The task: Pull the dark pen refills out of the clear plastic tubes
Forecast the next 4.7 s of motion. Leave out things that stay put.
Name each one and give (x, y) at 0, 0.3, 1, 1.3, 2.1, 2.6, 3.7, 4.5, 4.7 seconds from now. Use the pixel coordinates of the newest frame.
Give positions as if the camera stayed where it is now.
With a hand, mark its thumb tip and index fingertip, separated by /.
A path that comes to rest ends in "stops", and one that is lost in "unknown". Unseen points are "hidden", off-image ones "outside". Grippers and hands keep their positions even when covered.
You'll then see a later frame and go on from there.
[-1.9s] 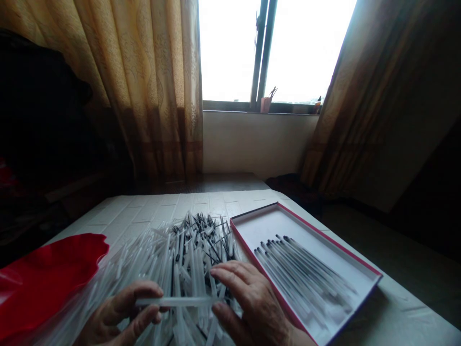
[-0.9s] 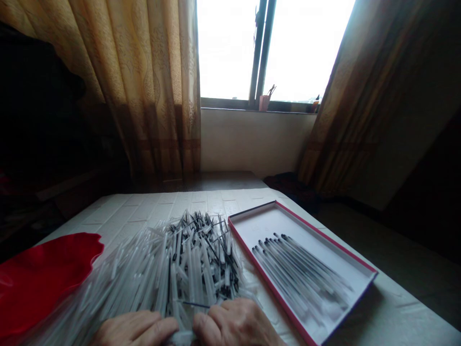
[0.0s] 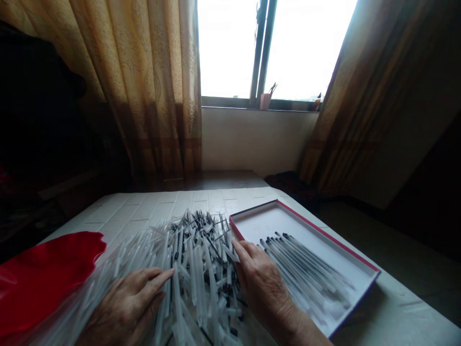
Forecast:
clear pen with dark refill: hidden hidden hidden hidden hidden hidden hidden (221, 289) (208, 279)
left hand: (160, 298)/(171, 274) (163, 301)/(171, 276) (162, 293)/(172, 272) (164, 309)/(173, 267) (173, 307)/(177, 262) outside/(186, 313) (223, 329)/(233, 330) unknown
right hand: (243, 263)/(230, 244) (236, 270)/(224, 252) (214, 308)/(209, 268) (204, 341)/(181, 334) (203, 312)/(189, 284) (255, 271)/(242, 260) (269, 256)/(263, 258) (233, 264)/(232, 252) (236, 255)/(231, 263)

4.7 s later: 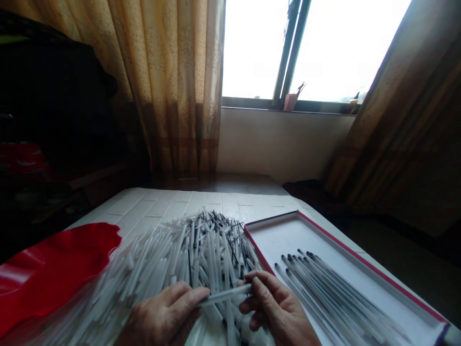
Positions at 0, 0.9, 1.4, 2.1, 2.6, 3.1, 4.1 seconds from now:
clear pen with dark refill: (220, 296) (231, 281) (234, 270) (229, 278) outside outside outside
left hand: (198, 309)/(210, 291) (215, 292)/(222, 282) (217, 286)/(221, 276) (213, 293)/(219, 284) outside outside outside
right hand: (254, 275)/(245, 279) (256, 263)/(249, 267) (255, 258)/(248, 266) (255, 262)/(251, 279) (258, 345)/outside outside outside

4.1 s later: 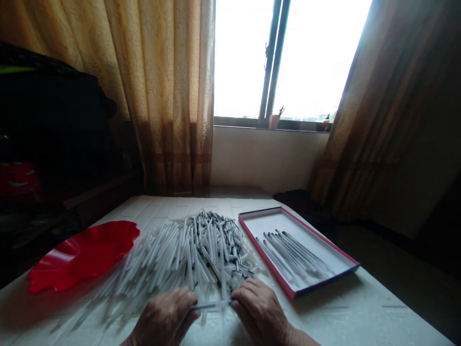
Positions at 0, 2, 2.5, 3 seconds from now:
right hand: (236, 302)/(232, 307) (233, 315)/(227, 314) (230, 325)/(226, 323) (251, 302)/(248, 313)

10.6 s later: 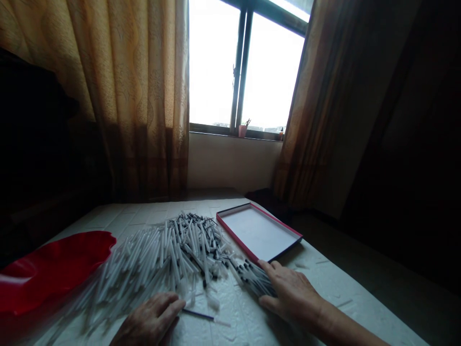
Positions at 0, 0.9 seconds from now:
clear pen with dark refill: (199, 314) (188, 312)
bunch of dark-tipped pens: (259, 281) (276, 294)
left hand: (165, 317)/(184, 305) (183, 338)/(188, 305)
right hand: (268, 301)/(258, 267) (190, 329)/(197, 328)

